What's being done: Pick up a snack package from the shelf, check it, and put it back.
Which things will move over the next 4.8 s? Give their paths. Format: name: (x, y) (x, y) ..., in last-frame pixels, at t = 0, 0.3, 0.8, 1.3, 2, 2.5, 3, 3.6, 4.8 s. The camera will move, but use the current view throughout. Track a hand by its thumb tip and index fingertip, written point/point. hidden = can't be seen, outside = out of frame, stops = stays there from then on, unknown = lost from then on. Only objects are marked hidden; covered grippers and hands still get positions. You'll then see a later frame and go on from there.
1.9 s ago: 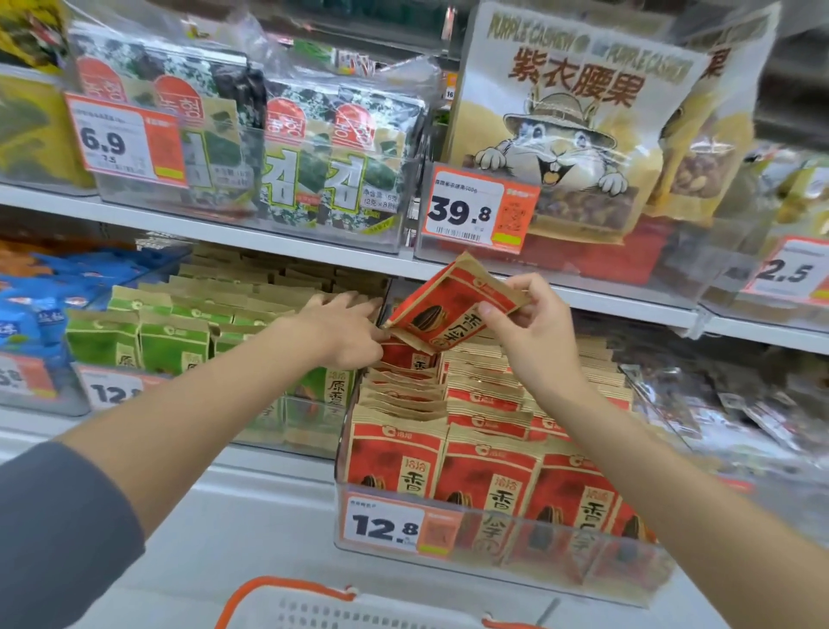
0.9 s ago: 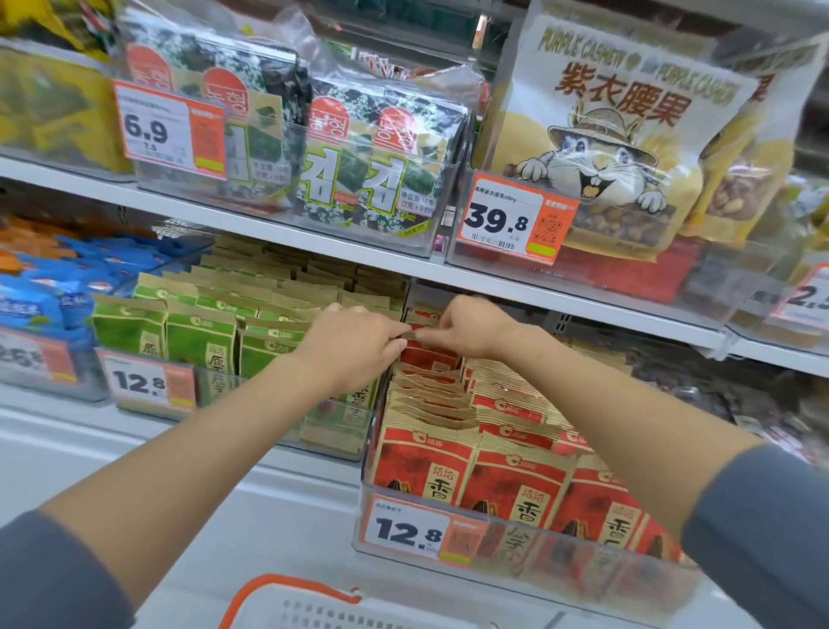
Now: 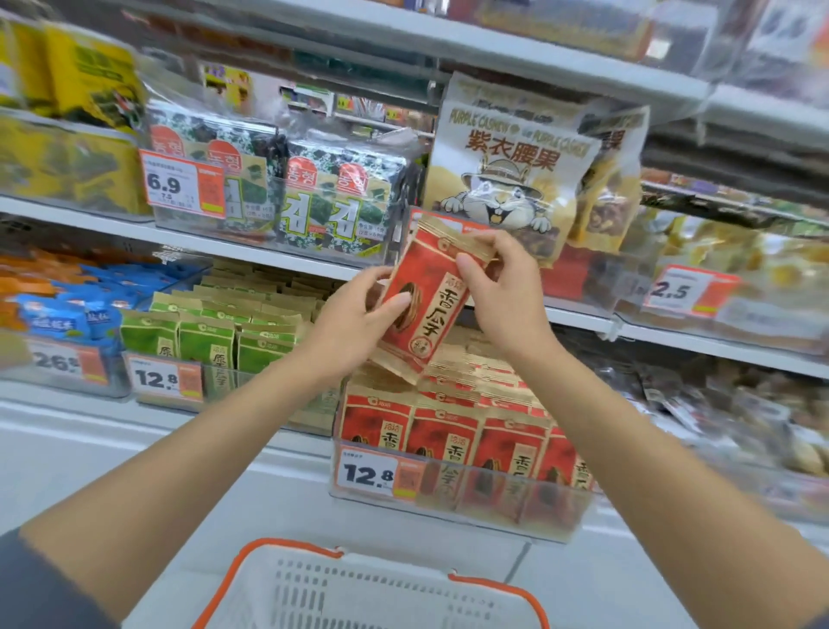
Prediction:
red sunflower seed packet: (427, 298) (461, 422) (459, 472) (448, 437) (439, 426) (443, 441) (455, 464) (469, 500) (447, 412)
left hand: (406, 293)/(405, 276) (455, 422)/(450, 405) (447, 472)/(449, 453) (439, 436)/(429, 430) (441, 427)/(431, 393) (464, 469)/(456, 421) (474, 510)/(464, 429) (479, 545)/(480, 461) (431, 423)/(435, 395)
right hand: (462, 254)/(461, 243) (471, 342)/(496, 344) (526, 396)/(496, 392) (417, 525)/(451, 464) (458, 525)/(440, 458) (442, 551)/(452, 433) (467, 482)/(474, 403) (482, 442)/(482, 404) (454, 469)/(478, 411)

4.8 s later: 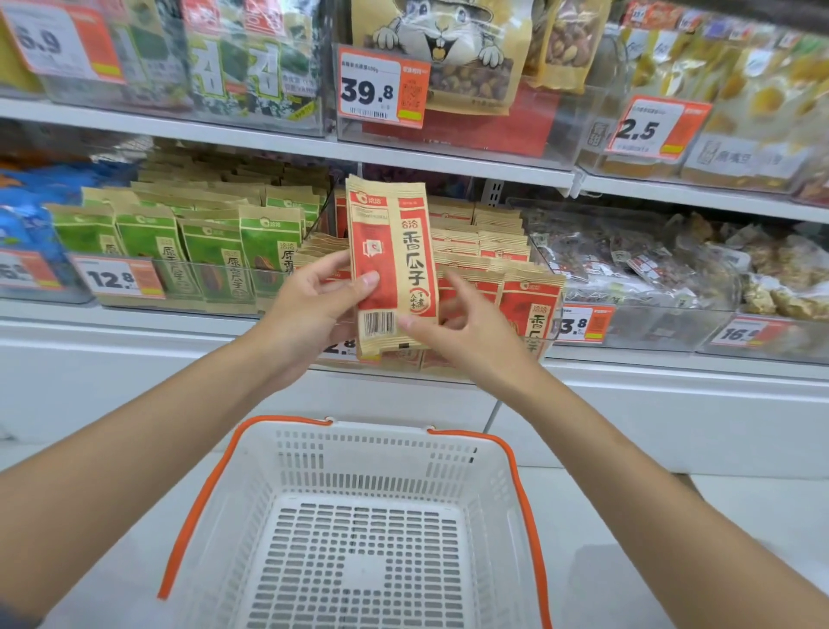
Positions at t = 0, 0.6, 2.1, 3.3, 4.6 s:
red sunflower seed packet: (392, 270) (389, 259) (407, 330) (348, 208) hidden
left hand: (375, 281)/(380, 256) (368, 269)/(369, 233) (433, 348)/(437, 329) (307, 227)/(314, 257) (306, 236)/(321, 229)
right hand: (397, 318)/(425, 269) (414, 338)/(416, 278) (424, 277)/(438, 254) (361, 199)/(361, 204) (360, 223)/(366, 218)

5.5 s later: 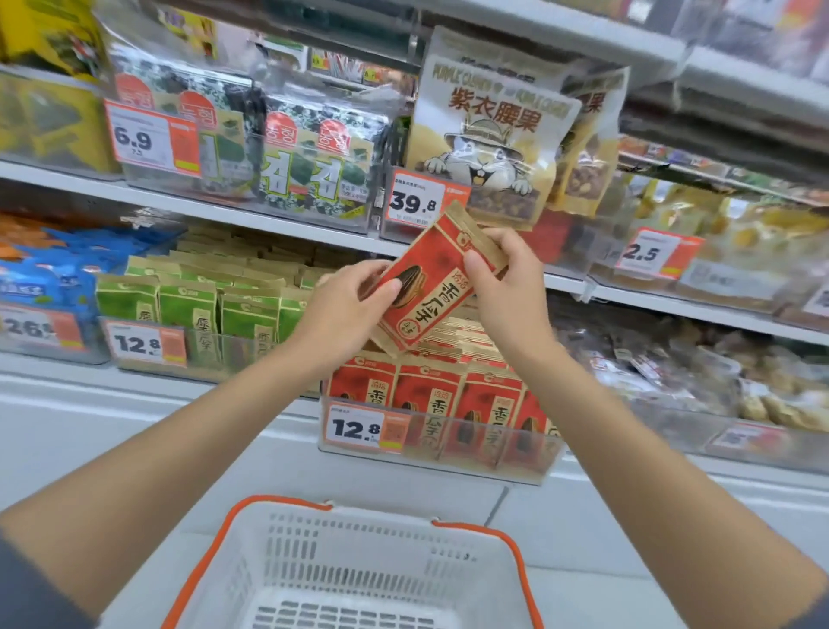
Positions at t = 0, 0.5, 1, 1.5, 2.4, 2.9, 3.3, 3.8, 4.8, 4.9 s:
red sunflower seed packet: (434, 279) (460, 361) (461, 424) (448, 412) (421, 369) (430, 357) (425, 362) (434, 386) (445, 429) (441, 426)
left hand: (403, 278)/(410, 274) (432, 348)/(443, 352) (435, 424)/(448, 414) (421, 407)/(434, 401) (394, 365)/(386, 356) (449, 385)/(433, 358) (433, 399)/(438, 394) (437, 431)/(446, 387) (442, 451)/(454, 431) (440, 444)/(450, 423)
right hand: (471, 251)/(463, 246) (510, 323)/(503, 310) (490, 349)/(492, 368) (511, 367)/(508, 334) (444, 454)/(443, 374) (425, 451)/(435, 360) (437, 444)/(428, 364) (447, 394)/(452, 353) (476, 371)/(483, 368) (489, 376)/(484, 365)

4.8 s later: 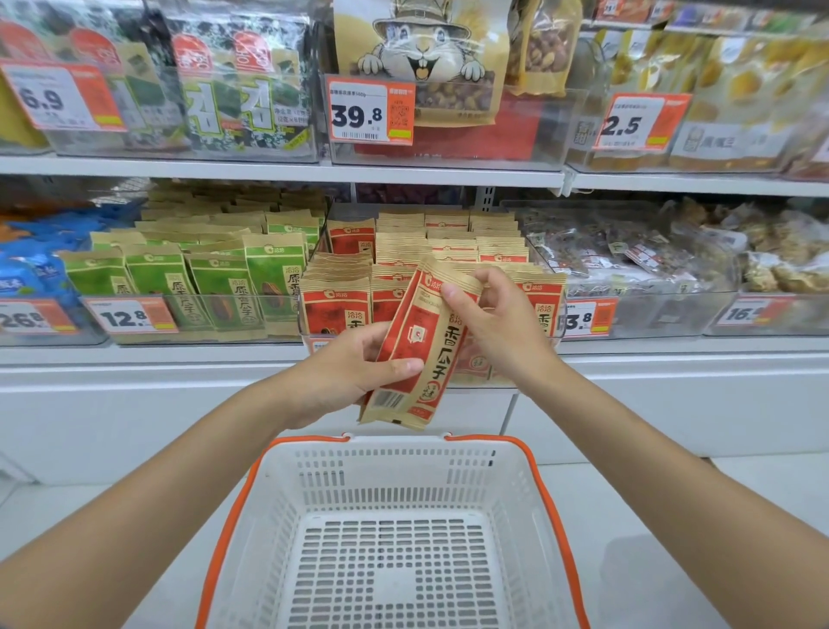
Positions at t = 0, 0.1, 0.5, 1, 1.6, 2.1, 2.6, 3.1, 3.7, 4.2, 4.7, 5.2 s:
red sunflower seed packet: (421, 346) (418, 344) (408, 335) (409, 356) (399, 309) (403, 300) (402, 308) (409, 313) (416, 319) (413, 175) (350, 197) (344, 212)
left hand: (419, 367)/(431, 346) (416, 360)/(426, 339) (392, 327)/(394, 295) (429, 356)/(439, 314) (398, 310)/(413, 298) (396, 304)/(414, 291) (396, 309)/(417, 303) (378, 286)/(416, 304) (394, 321)/(416, 309) (288, 231)/(307, 222) (308, 244)/(324, 242) (307, 246)/(326, 250)
right hand: (443, 284)/(455, 280) (460, 287)/(457, 278) (470, 281)/(452, 279) (448, 273)/(436, 289) (399, 333)/(409, 306) (381, 355)/(410, 263) (401, 371)/(410, 274) (416, 318)/(477, 227) (432, 314)/(433, 282) (442, 182)/(435, 176) (385, 203)/(368, 203) (372, 207)/(363, 224)

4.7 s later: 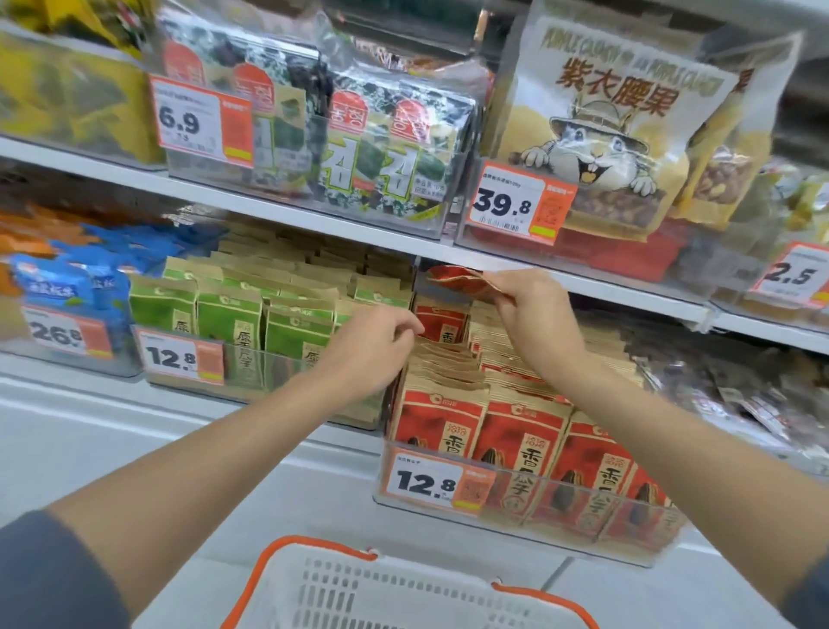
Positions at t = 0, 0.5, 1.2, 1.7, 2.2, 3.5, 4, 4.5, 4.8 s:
red sunflower seed packet: (464, 281) (448, 293) (437, 317) hidden hidden hidden hidden hidden hidden
red sunflower seed packet: (513, 454) (513, 454) (513, 454) (513, 454) (513, 454) (562, 538) (542, 571) (507, 525) (501, 522)
left hand: (411, 325)/(426, 324) (409, 327)/(425, 335) (418, 337)/(424, 337) (435, 366)/(432, 340) (439, 371)/(432, 334) (539, 533)/(555, 527) (527, 560)/(547, 563) (486, 508)/(500, 518) (478, 509)/(489, 518)
right hand: (502, 297)/(482, 292) (481, 296)/(469, 312) (437, 297)/(444, 289) (433, 311)/(439, 324) (523, 331)/(503, 310) (588, 436)/(594, 418) (625, 472)/(604, 463) outside/(523, 549) outside/(529, 564)

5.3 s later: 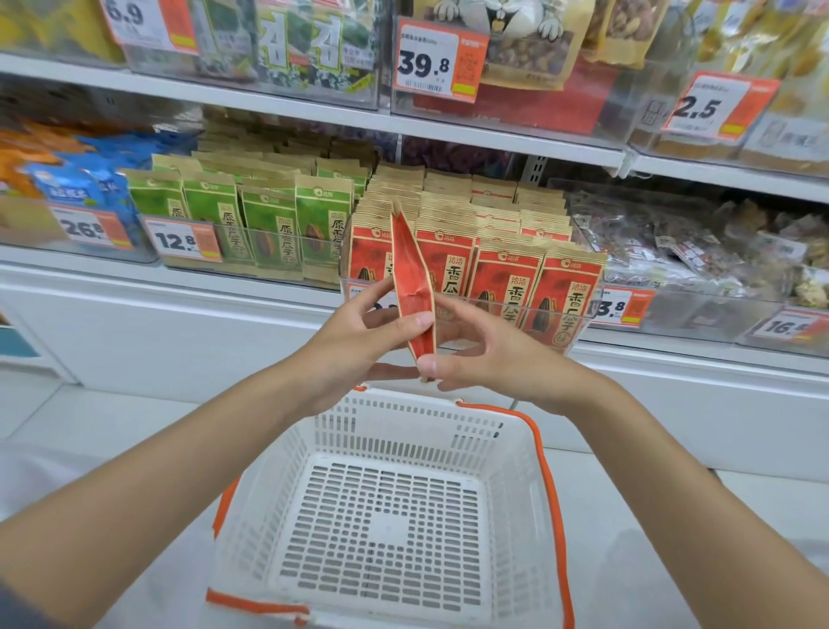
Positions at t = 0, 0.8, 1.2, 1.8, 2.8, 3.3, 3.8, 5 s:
red sunflower seed packet: (414, 292) (441, 348) (442, 344) (446, 352) (437, 341) (417, 322) (417, 322) (435, 285)
left hand: (431, 320)/(425, 282) (438, 400)/(458, 321) (460, 374)/(462, 333) (423, 347)/(437, 316) (449, 349)/(438, 312) (424, 320)/(409, 322) (420, 317)/(408, 323) (395, 258)/(409, 234)
right hand: (418, 371)/(410, 294) (435, 307)/(459, 253) (433, 300)/(470, 265) (497, 293)/(498, 296) (454, 297)/(441, 315) (424, 327)/(440, 354) (416, 381)/(420, 394) (456, 246)/(454, 236)

